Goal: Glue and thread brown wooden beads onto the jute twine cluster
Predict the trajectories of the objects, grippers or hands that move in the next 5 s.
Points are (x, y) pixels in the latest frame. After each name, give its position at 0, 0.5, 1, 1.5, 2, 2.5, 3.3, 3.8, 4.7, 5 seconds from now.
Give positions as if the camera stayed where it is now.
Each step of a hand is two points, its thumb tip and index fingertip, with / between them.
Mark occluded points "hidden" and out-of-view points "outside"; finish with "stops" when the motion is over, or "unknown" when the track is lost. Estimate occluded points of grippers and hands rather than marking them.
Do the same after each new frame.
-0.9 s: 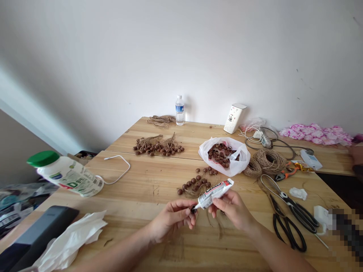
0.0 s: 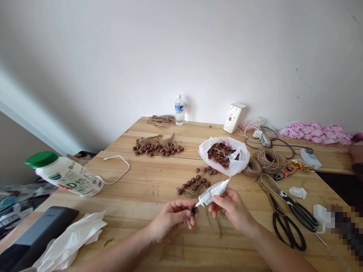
B-7000 glue tube: (214, 193) (215, 194) (216, 194) (216, 194) (229, 188) (242, 203) (252, 208) stops
brown bead half shell: (194, 210) (192, 209) (192, 208) (192, 207) (191, 206) (190, 207) (186, 195) stops
left hand: (192, 214)/(196, 205) (191, 212)/(195, 204) (191, 211)/(195, 203) (191, 211)/(194, 203) (190, 210)/(193, 203) (189, 212)/(190, 205) (185, 199)/(186, 193) stops
right hand: (213, 196)/(210, 193) (214, 198)/(211, 195) (213, 201)/(211, 199) (213, 200)/(211, 199) (226, 194)/(222, 193) (245, 201)/(238, 193) (204, 208)/(200, 212) unknown

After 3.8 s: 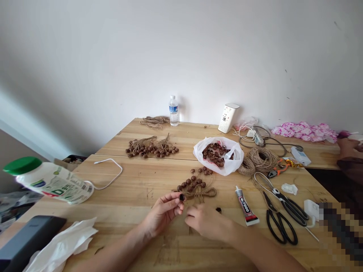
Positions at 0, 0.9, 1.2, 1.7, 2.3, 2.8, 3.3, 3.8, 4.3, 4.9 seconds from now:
brown bead half shell: (181, 197) (182, 198) (182, 197) (181, 195) (180, 196) (181, 200) (184, 202) (186, 203) (187, 205) (188, 207)
left hand: (180, 201)/(182, 196) (180, 200)/(182, 196) (180, 201)/(182, 196) (179, 199)/(181, 194) (178, 200)/(181, 195) (179, 204)/(183, 197) (182, 205)/(186, 199) (184, 205)/(187, 200) (186, 208)/(188, 203) (187, 210)/(190, 205)

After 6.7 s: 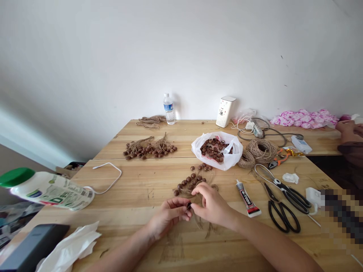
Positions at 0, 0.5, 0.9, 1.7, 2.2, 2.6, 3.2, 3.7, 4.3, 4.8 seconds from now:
brown bead half shell: hidden (220, 205) (220, 205) (206, 201) (200, 202) (195, 208) (192, 209) stops
right hand: (195, 204)/(192, 196) (216, 187)/(214, 185) (224, 211)/(218, 202) (208, 205)/(202, 199) (202, 206)/(198, 200) (197, 213)/(191, 207) (194, 214)/(193, 212) stops

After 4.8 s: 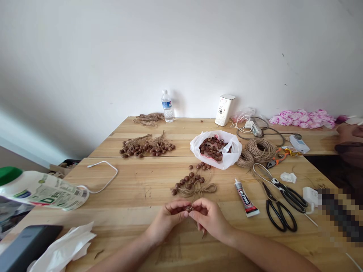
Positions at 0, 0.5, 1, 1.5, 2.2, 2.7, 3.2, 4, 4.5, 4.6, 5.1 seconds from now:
brown bead half shell: (188, 209) (188, 209) (188, 209) (188, 209) (187, 209) (186, 206) (185, 205) (183, 202) (186, 208) stops
brown bead half shell: (190, 209) (189, 209) (189, 208) (189, 208) (188, 208) (187, 205) (185, 204) (183, 201) (186, 207) stops
left hand: (188, 213)/(189, 204) (190, 214)/(190, 207) (189, 212)/(190, 206) (189, 212)/(190, 204) (189, 211)/(190, 206) (186, 206)/(189, 202) (183, 200)/(189, 201) (184, 206)/(185, 198) (188, 212)/(189, 205) stops
right hand: (190, 212)/(191, 210) (189, 211)/(193, 216) (189, 210)/(193, 216) (190, 212)/(191, 211) (189, 210)/(191, 217) (192, 208)/(189, 211) (195, 216)/(188, 208) (199, 208)/(193, 196) (196, 207)/(191, 209) stops

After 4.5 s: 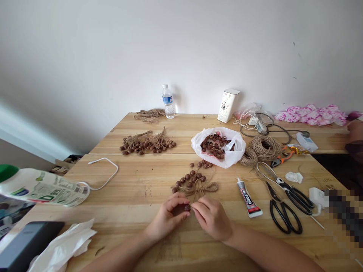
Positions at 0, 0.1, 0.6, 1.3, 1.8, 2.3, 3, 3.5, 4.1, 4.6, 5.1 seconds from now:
brown bead half shell: (187, 208) (187, 208) (187, 208) (175, 192) (169, 200) stops
brown bead half shell: (187, 207) (187, 207) (187, 207) (176, 191) (170, 199) stops
left hand: (188, 212)/(190, 204) (188, 212)/(189, 204) (188, 212)/(190, 205) (174, 197)/(174, 193) (174, 195)/(170, 187) (170, 202)/(162, 221) (175, 208)/(176, 219) (176, 204)/(175, 217) (176, 205)/(176, 217) stops
right hand: (197, 207)/(192, 209) (197, 208)/(192, 209) (197, 208)/(193, 210) (203, 202)/(197, 200) (200, 204)/(201, 209) (225, 164)/(225, 170) (218, 145)/(219, 142) (215, 146)/(216, 143) (212, 149)/(212, 146) (219, 145)/(219, 143) (222, 147)/(223, 146)

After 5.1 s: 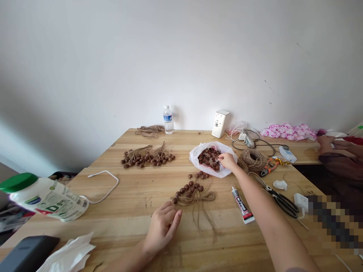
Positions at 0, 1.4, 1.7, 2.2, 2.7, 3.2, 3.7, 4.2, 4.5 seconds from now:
B-7000 glue tube: (242, 206) (242, 206) (242, 206) (242, 206) (242, 206) (242, 206) (228, 202) (203, 186) (202, 191)
brown half shell with pale rim: hidden (189, 215) (189, 216) (188, 225) (190, 237) stops
dark brown bead half shell: hidden (195, 216) (195, 211) (197, 205) (191, 217) (187, 211) (188, 213) (185, 209) (185, 210)
left hand: (179, 212)/(176, 226) (191, 221)/(194, 210) (191, 220)/(194, 212) (192, 225)/(195, 222) (188, 218)/(194, 211) (186, 214)/(188, 207) (187, 215)/(188, 208) (183, 209)/(187, 207) (183, 209)/(187, 208)
right hand: (216, 159)/(217, 158) (198, 219)/(190, 216) (198, 215)/(192, 210) (199, 210)/(196, 203) (196, 219)/(191, 213) (235, 193)/(225, 192) (231, 194)/(225, 191) (199, 194)/(199, 194) (197, 201)/(195, 201)

